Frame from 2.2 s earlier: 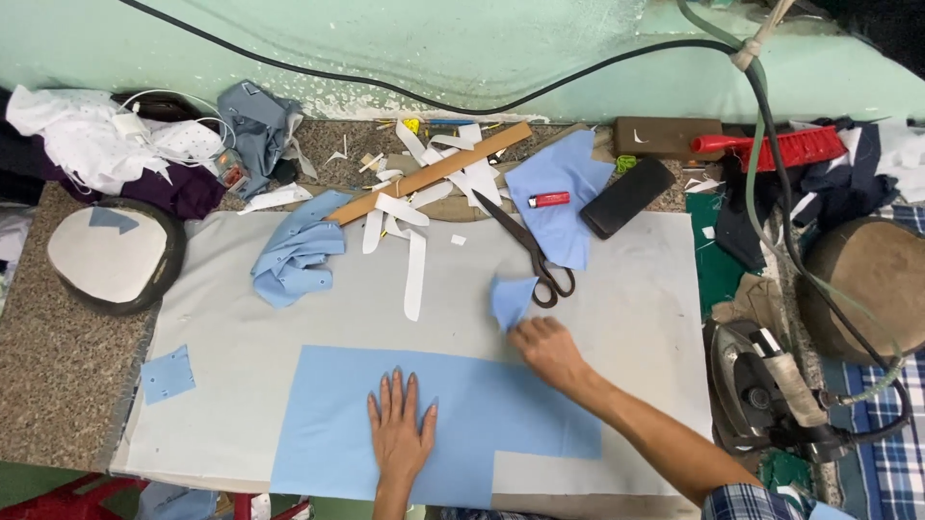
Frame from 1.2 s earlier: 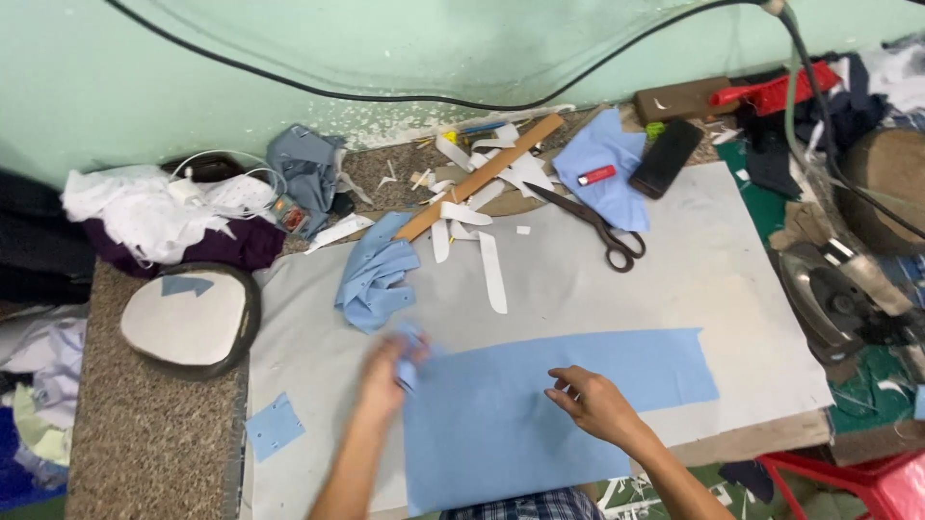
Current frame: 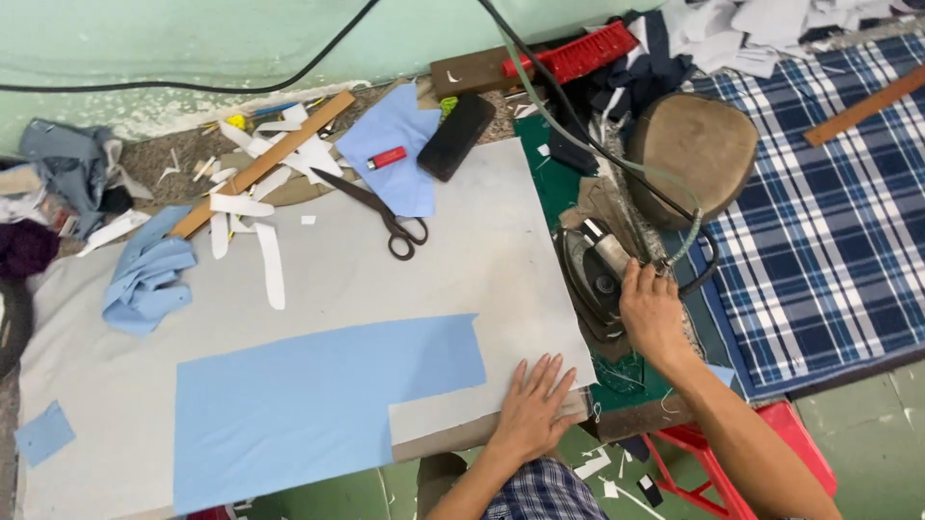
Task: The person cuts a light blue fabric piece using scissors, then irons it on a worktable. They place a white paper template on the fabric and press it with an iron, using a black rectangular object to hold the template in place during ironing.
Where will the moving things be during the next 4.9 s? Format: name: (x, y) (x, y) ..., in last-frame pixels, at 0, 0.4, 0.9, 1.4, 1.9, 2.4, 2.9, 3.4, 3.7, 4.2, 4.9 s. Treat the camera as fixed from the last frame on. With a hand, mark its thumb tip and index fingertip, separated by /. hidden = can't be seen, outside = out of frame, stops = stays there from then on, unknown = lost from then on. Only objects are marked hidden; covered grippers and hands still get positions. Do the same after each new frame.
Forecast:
steam iron: (600, 277) (597, 290) (324, 414) (160, 429) (193, 416) (351, 379) (405, 363) (353, 381) (197, 393) (146, 370) (297, 378)
left hand: (576, 414)/(567, 366) (398, 411)/(366, 383) (221, 456)/(187, 446) (181, 471)/(125, 472) (188, 442)/(137, 434) (243, 391)/(216, 366) (258, 395)/(236, 364) (107, 375)/(84, 352) (104, 398)/(81, 375) (79, 420)/(51, 411) (234, 385)/(209, 349)
right hand: (639, 299)/(634, 261) (575, 261)/(592, 253) (293, 424)/(312, 396) (116, 439)/(145, 411) (147, 418)/(180, 396) (321, 363)/(352, 361) (388, 339)/(423, 339) (339, 381)/(367, 359) (162, 408)/(192, 378) (111, 365)/(143, 353) (272, 355)/(305, 355)

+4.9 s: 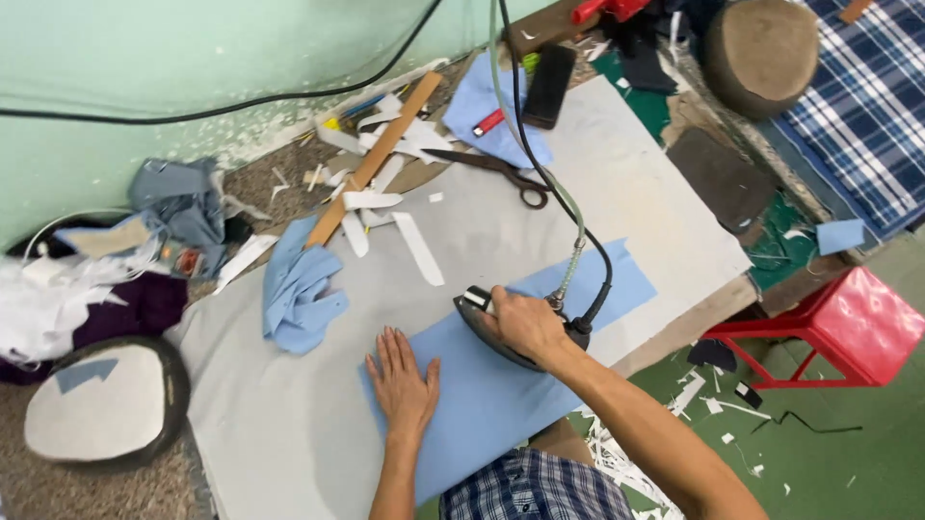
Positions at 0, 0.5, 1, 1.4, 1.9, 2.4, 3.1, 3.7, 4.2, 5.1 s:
steam iron: (506, 326) (607, 255) (652, 194) (644, 179) stops
white paper template strip: (416, 246) (416, 246) (416, 246) (416, 246) (416, 246) (415, 248) (458, 286) (451, 292) (410, 301) (410, 301)
white paper template strip: (370, 201) (370, 201) (370, 201) (370, 201) (370, 201) (370, 201) (370, 201) (370, 201) (378, 210) (535, 303)
left hand: (434, 360)/(395, 334) (432, 357)/(394, 330) (565, 201)/(526, 191) (585, 197)/(551, 183) (513, 316)/(478, 298) (460, 406)/(429, 385) (468, 316)/(487, 297) (351, 313)/(361, 300) (383, 370)/(362, 369) (439, 312)/(453, 293)
right hand: (477, 312)/(502, 306) (593, 232)/(619, 231) (641, 186)/(655, 172) (631, 166)/(645, 155) (680, 188)/(666, 152) (444, 325)/(440, 301) (572, 383)/(547, 350) (559, 263)/(546, 267) (403, 246)/(406, 237) (636, 278)/(624, 283)

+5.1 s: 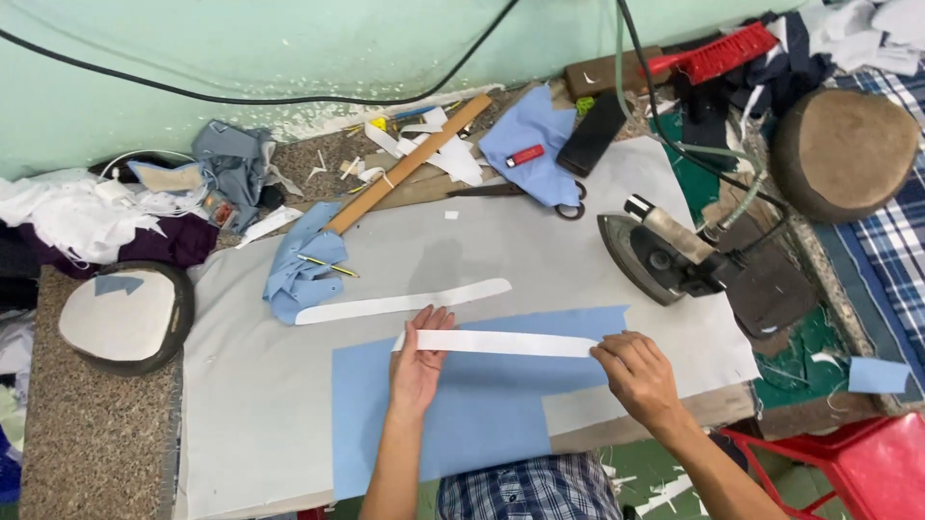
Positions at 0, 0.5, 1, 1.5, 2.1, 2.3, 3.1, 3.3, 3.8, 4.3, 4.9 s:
white paper template strip: (499, 342) (474, 369) (492, 372) (491, 374) (480, 377) (481, 400) (487, 359) (487, 358) (487, 357) (472, 337) (472, 338)
left hand: (407, 323)/(429, 308) (376, 371)/(395, 364) (449, 414)/(424, 383) (450, 414)/(420, 382) (541, 411)/(513, 373) (512, 391)/(524, 379) (445, 384)/(427, 360) (466, 368)/(463, 336) (448, 410)/(418, 376) (423, 379)/(401, 353) (439, 379)/(414, 351)
right hand: (605, 349)/(591, 351) (598, 354)/(594, 354) (463, 434)/(455, 390) (629, 367)/(636, 352) (548, 395)/(557, 389) (543, 434)/(523, 349) (537, 380)/(539, 344) (536, 386)/(534, 351) (541, 389)/(547, 348) (591, 343)/(613, 320) (538, 359)/(540, 331)

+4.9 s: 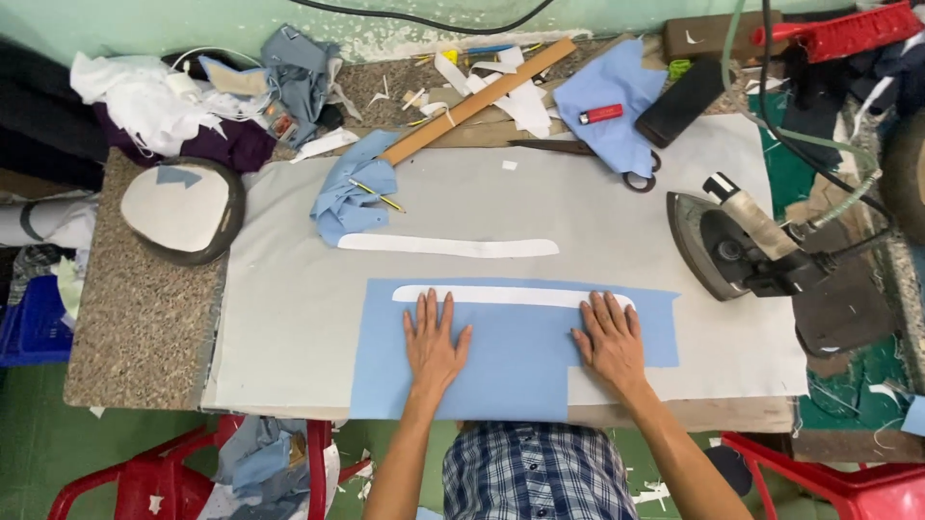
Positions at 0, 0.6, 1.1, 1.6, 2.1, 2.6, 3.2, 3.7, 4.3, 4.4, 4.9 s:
steam iron: (730, 243) (730, 243) (730, 243) (734, 239) (741, 283) (745, 290) (631, 289) (627, 294) (628, 291) (631, 291) (633, 283)
white paper template strip: (512, 295) (514, 292) (520, 289) (534, 283) (517, 288) (509, 293) (507, 294) (499, 297) stops
black rectangular block: (684, 101) (684, 101) (684, 101) (684, 101) (684, 101) (684, 101) (684, 101) (684, 101) (637, 122) (575, 149) (392, 352)
left hand: (470, 328)/(451, 295) (473, 326)/(452, 293) (474, 332)/(449, 296) (557, 388)/(563, 339) (637, 340)/(609, 300) (633, 345)/(607, 302) (524, 295)/(505, 256) (629, 120)/(652, 97) (617, 162)/(622, 119) (567, 184)/(562, 146) (424, 366)/(389, 363)
right hand: (573, 329)/(582, 302) (574, 326)/(589, 297) (678, 297)/(715, 274) (754, 241)/(755, 208) (734, 269)/(747, 250) (740, 272)/(750, 256) (602, 306)/(614, 280) (590, 305)/(616, 292) (597, 304)/(618, 286) (603, 303)/(620, 286) (612, 294)/(625, 284)

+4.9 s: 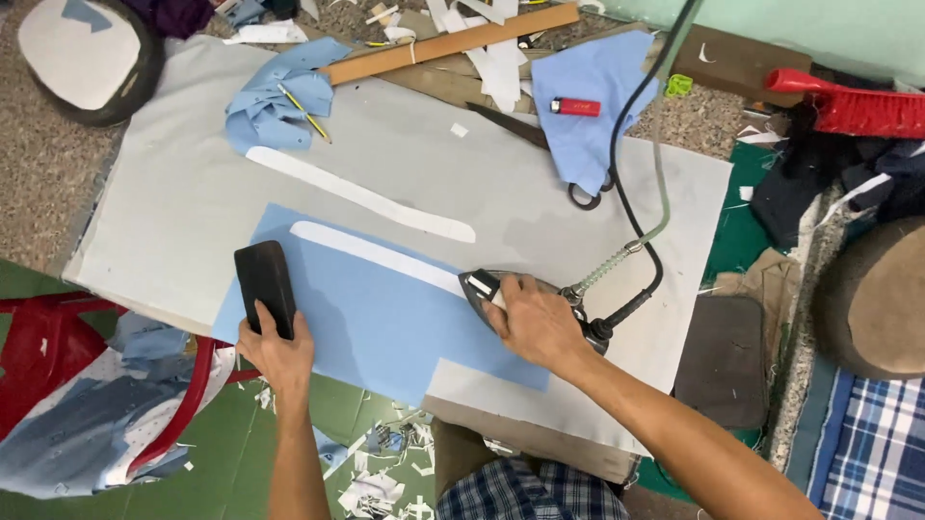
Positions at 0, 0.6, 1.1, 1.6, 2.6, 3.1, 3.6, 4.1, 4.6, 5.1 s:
steam iron: (520, 303) (519, 306) (519, 309) (512, 307) (525, 316) (505, 303) (449, 278) (439, 279) (444, 284) (447, 284)
white paper template strip: (358, 196) (358, 196) (358, 196) (368, 161) (373, 158) (373, 158) (373, 158) (373, 158) (373, 158) (362, 141)
black rectangular block: (266, 289) (237, 264) (237, 264) (237, 264) (237, 264) (237, 264) (237, 264) (237, 264) (202, 251) (200, 252)
left hand: (297, 314)/(258, 300) (161, 316)/(129, 312) (410, 285)/(396, 249) (409, 246)/(405, 216) (379, 287)/(370, 247) (375, 280)/(365, 243) (376, 281)/(364, 243) (299, 257)/(284, 246) (232, 246)/(202, 227) (399, 177)/(389, 140)
right hand: (487, 309)/(511, 302) (487, 308)/(516, 298) (488, 313)/(510, 301) (486, 311)/(506, 293) (502, 331)/(526, 306) (487, 320)/(513, 300) (430, 291)/(453, 275) (488, 325)/(458, 296) (491, 317)/(457, 297) (503, 322)/(458, 297)

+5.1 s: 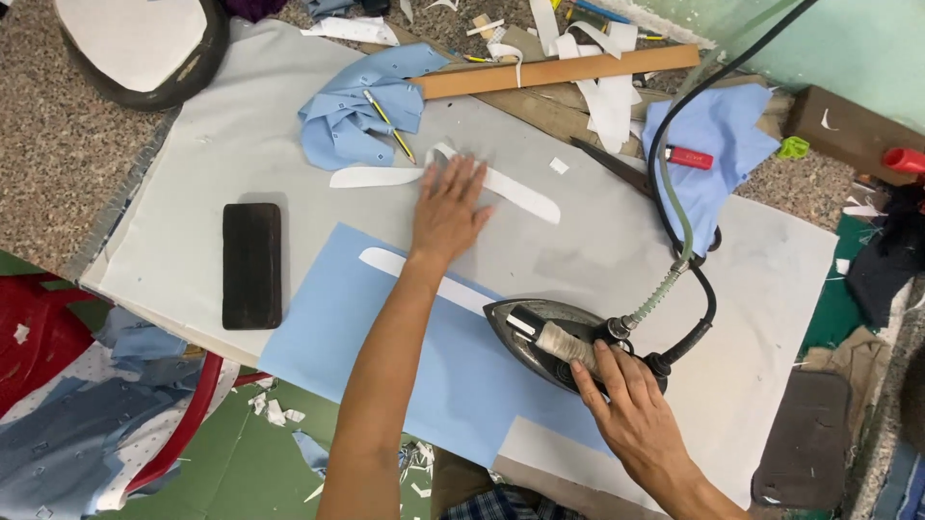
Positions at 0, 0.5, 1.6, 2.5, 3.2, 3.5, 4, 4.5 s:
steam iron: (556, 342) (557, 340) (499, 308) (483, 301) (456, 287) (439, 281) (436, 278) (432, 277)
left hand: (492, 208)/(485, 166) (441, 324)/(434, 281) (431, 314)/(418, 270) (398, 304)/(383, 261) (397, 302)/(383, 260) (397, 302)/(381, 260) (373, 292)/(354, 252) (376, 293)/(361, 253)
right hand: (613, 390)/(576, 362) (541, 360)/(547, 318) (475, 321)/(504, 300) (460, 311)/(479, 280) (433, 299)/(457, 273) (416, 288)/(443, 266) (408, 286)/(438, 264) (407, 285)/(436, 260)

